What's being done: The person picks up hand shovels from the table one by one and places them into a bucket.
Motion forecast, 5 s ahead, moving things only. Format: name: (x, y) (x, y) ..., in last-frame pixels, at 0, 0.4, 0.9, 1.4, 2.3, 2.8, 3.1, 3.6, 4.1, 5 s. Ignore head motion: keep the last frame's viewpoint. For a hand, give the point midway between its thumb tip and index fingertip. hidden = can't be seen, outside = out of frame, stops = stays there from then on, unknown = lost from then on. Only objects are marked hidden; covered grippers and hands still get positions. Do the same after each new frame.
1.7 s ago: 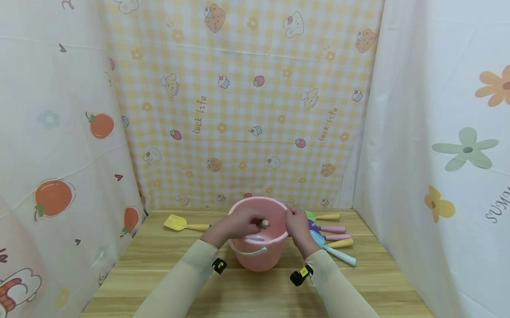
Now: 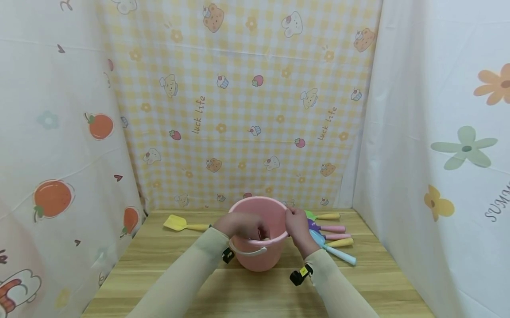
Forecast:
left hand: (256, 245) (261, 244) (262, 241) (255, 203) (213, 202) (209, 213) (208, 216) (202, 227) stops

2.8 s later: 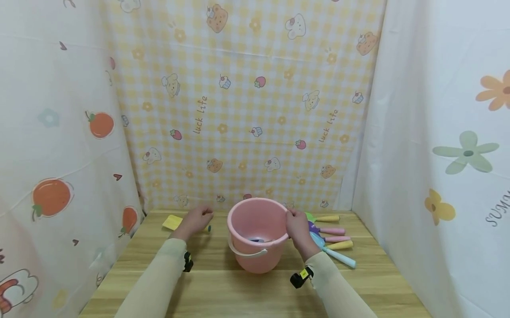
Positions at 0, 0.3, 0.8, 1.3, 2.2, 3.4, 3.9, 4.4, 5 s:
yellow shovel with blue-tipped handle: (180, 225) (180, 225) (180, 225) (185, 225) (185, 225) (197, 218) (198, 213) (202, 207) (204, 203)
left hand: (209, 214) (208, 217) (202, 228) (200, 229) (202, 228) (199, 214) (200, 209) (203, 203) (204, 197)

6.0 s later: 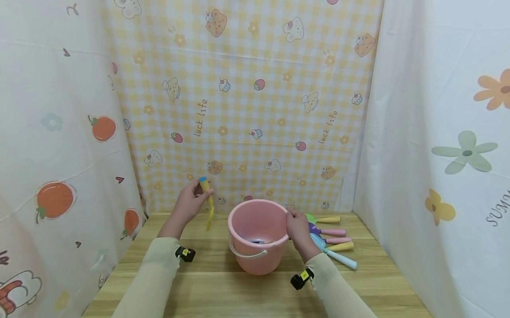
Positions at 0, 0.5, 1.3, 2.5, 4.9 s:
yellow shovel with blue-tipped handle: (210, 201) (214, 192) (235, 190) (261, 213) hidden
left hand: (209, 186) (212, 179) (232, 175) (267, 211) unknown

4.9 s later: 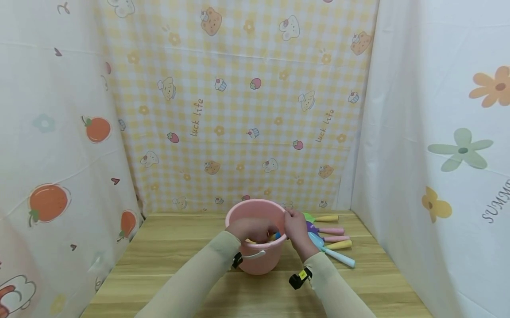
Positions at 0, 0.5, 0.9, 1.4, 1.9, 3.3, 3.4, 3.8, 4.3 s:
right hand: (281, 217) (280, 214) (281, 217) (281, 214) (282, 212) (281, 212) (282, 212) (283, 211) (293, 219)

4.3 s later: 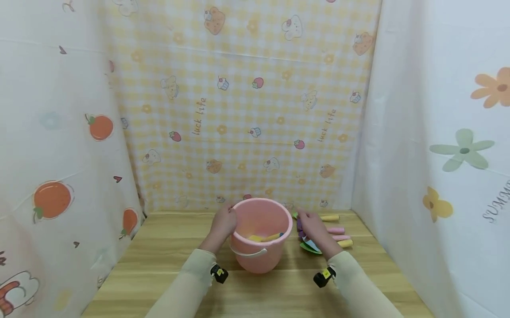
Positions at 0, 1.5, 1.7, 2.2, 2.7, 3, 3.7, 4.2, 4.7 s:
light blue shovel: (314, 246) (325, 249) (325, 248) (325, 248) (324, 247) (323, 246) (320, 239) (316, 227) (310, 219)
right hand: (295, 218) (331, 258) (330, 258) (331, 257) (330, 256) (329, 255) (326, 246) (322, 237) (318, 229)

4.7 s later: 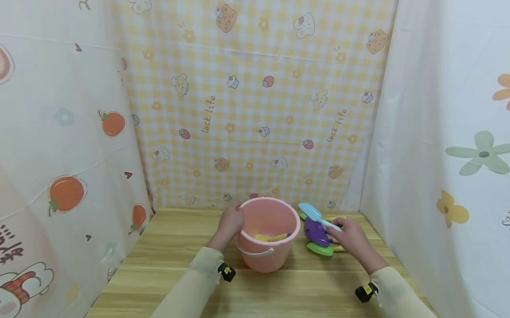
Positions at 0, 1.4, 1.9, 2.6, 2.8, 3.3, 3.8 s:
light blue shovel: (322, 221) (295, 212) (286, 215) (278, 215) (276, 215) (274, 220) (271, 224)
right hand: (326, 231) (301, 219) (290, 220) (281, 220) (278, 218) (275, 223) (273, 226)

